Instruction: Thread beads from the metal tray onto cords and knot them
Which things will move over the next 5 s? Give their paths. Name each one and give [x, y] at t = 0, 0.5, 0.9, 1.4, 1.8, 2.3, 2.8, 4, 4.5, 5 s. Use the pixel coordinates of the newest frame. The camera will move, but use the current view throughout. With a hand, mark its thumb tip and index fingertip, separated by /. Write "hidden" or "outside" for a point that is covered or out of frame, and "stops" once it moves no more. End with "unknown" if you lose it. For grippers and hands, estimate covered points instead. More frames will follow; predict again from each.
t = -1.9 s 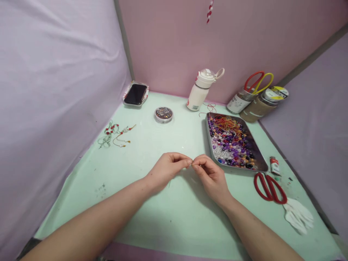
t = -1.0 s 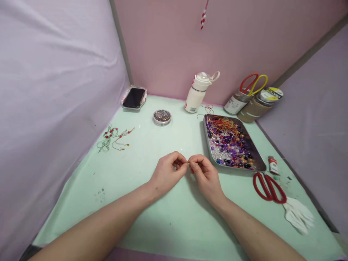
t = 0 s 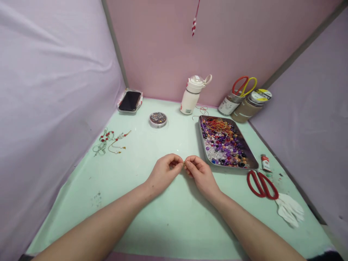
left hand: [181, 165]/[183, 165] [182, 164]/[182, 164] [182, 164]/[184, 163] [183, 165]/[188, 165] [182, 164]/[186, 167] [180, 164]/[182, 166] [181, 164]/[183, 166] [177, 160]/[180, 162] [177, 159]/[180, 161] [175, 157]/[178, 159]
right hand: [186, 161]/[186, 165] [185, 162]/[186, 166] [185, 162]/[186, 167] [185, 164]/[185, 166] [185, 162]/[188, 165] [186, 164]/[186, 166] [188, 164]/[188, 168] [181, 164]/[182, 159] [183, 163]/[184, 165] [184, 163]/[185, 167]

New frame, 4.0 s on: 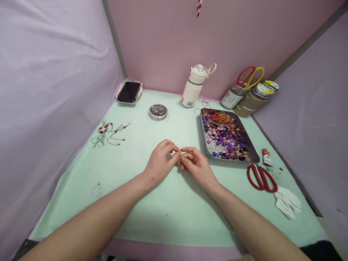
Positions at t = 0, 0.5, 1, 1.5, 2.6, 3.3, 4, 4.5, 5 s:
left hand: [177, 152]/[180, 155] [177, 152]/[180, 154] [175, 150]/[178, 152] [175, 149]/[177, 151] [174, 156]/[178, 153] [179, 155]/[188, 152] [181, 150]/[185, 146] [184, 157]/[185, 157] [181, 153]/[182, 155]
right hand: [181, 157]/[182, 152] [183, 156]/[184, 158] [184, 156]/[185, 159] [185, 156]/[185, 159] [192, 152]/[193, 146] [187, 161]/[183, 157] [189, 156]/[188, 157] [190, 155]/[190, 158] [210, 151]/[207, 152]

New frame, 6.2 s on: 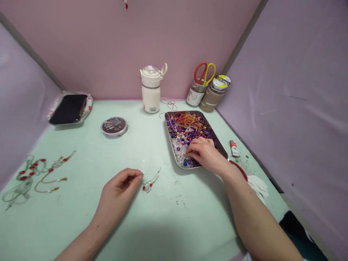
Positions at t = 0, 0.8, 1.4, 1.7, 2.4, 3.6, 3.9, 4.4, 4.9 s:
left hand: [143, 176]/[141, 179] [141, 176]/[140, 179] [138, 181]/[141, 182] [141, 182]/[144, 182] [141, 182]/[146, 181] [143, 182]/[146, 182] [142, 184]/[146, 184] [143, 183]/[147, 183] [144, 182]/[146, 180]
right hand: [189, 152]/[188, 156] [188, 151]/[187, 155] [148, 180]/[150, 177] stops

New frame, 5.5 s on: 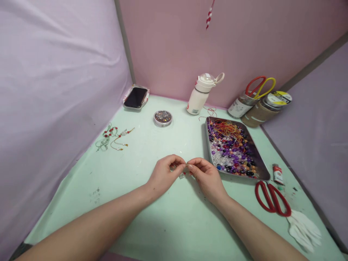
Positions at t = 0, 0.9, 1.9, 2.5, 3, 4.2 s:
right hand: [189, 165]/[189, 165] [191, 163]/[191, 167] [189, 165]/[189, 166] [188, 166]/[188, 165] [190, 166]/[190, 171] [188, 171]/[186, 175]

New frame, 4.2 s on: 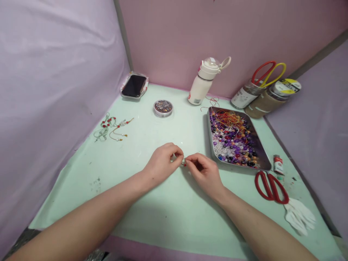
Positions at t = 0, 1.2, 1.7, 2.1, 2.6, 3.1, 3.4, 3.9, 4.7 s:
left hand: [180, 156]/[183, 159] [184, 155]/[187, 154] [184, 155]/[187, 157] [184, 154]/[186, 156] [181, 152]/[183, 153] [184, 156]/[186, 158] [183, 154]/[186, 155] [180, 152]/[183, 154] [176, 152]/[182, 145]
right hand: [188, 161]/[187, 165] [189, 156]/[187, 158] [190, 156]/[192, 156] [189, 156]/[189, 159] [191, 156]/[190, 161] [191, 156]/[191, 161] [190, 157]/[190, 162] [188, 158]/[187, 163] [186, 157]/[185, 162]

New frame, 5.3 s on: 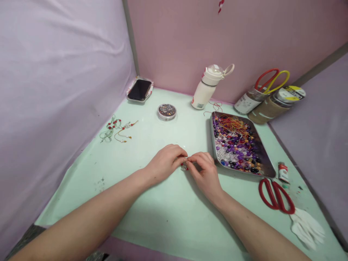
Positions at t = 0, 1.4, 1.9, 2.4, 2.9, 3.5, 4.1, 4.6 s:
left hand: [185, 158]/[187, 161] [181, 152]/[187, 149] [186, 157]/[189, 149] [186, 157]/[189, 150] [192, 156]/[185, 165] [192, 157]/[188, 162] [185, 161]/[187, 163] [184, 159]/[186, 161]
right hand: [188, 161]/[187, 165] [191, 160]/[189, 165] [191, 162]/[190, 157] [195, 162]/[190, 161] [191, 164]/[187, 164] [193, 166]/[189, 166] [191, 161]/[189, 162] [191, 158]/[190, 161]

